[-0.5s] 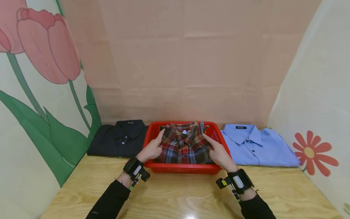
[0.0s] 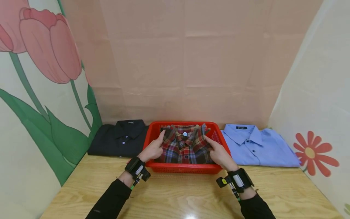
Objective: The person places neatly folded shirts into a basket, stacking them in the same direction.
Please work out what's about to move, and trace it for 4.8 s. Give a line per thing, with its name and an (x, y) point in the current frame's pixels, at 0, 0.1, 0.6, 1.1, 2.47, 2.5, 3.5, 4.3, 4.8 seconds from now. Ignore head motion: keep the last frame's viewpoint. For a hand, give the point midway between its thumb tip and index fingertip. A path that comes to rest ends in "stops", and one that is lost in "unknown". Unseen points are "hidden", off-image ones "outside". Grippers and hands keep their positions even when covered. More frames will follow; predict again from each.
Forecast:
left hand: (173, 138) (172, 138) (171, 139) (178, 150) (178, 158) (178, 158) (173, 148) (164, 143) (159, 141)
right hand: (216, 142) (216, 142) (218, 141) (212, 147) (208, 153) (208, 153) (208, 150) (205, 150) (203, 150)

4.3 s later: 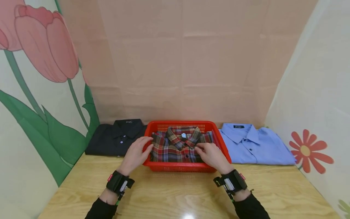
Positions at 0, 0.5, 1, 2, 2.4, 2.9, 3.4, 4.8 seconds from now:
folded black shirt: (116, 139) (116, 139) (116, 139) (116, 139) (116, 139) (116, 139) (116, 139) (116, 147)
left hand: (162, 143) (158, 141) (154, 141) (143, 143) (138, 144) (133, 149) (134, 154) (108, 153)
right hand: (204, 149) (202, 149) (191, 149) (169, 151) (159, 149) (147, 154) (135, 169) (142, 166)

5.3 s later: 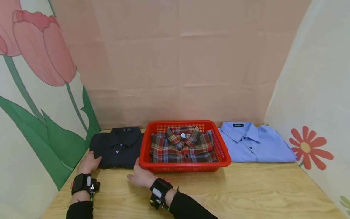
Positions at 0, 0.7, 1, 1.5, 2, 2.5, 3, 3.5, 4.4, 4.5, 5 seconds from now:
folded black shirt: (117, 150) (117, 152) (118, 153) (117, 156) (117, 157) (114, 153) (110, 145) (114, 140) (132, 137) (134, 137) (144, 135)
left hand: (105, 154) (100, 158) (106, 157) (106, 153) (108, 156) (102, 152) (100, 147) (102, 144) (116, 140) (118, 140) (126, 139)
right hand: (142, 166) (139, 167) (144, 161) (144, 161) (140, 163) (132, 159) (127, 151) (137, 144) (160, 140) (163, 140) (174, 137)

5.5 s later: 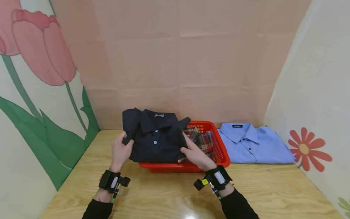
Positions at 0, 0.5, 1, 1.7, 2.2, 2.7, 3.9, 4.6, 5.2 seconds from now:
folded black shirt: (156, 137) (164, 137) (173, 136) (180, 140) (182, 142) stops
left hand: (138, 141) (145, 140) (157, 137) (170, 140) (171, 145) (171, 146) (172, 149) (180, 152) (183, 153)
right hand: (188, 137) (196, 135) (206, 132) (216, 133) (218, 139) (217, 142) (206, 150) (200, 149) (202, 155)

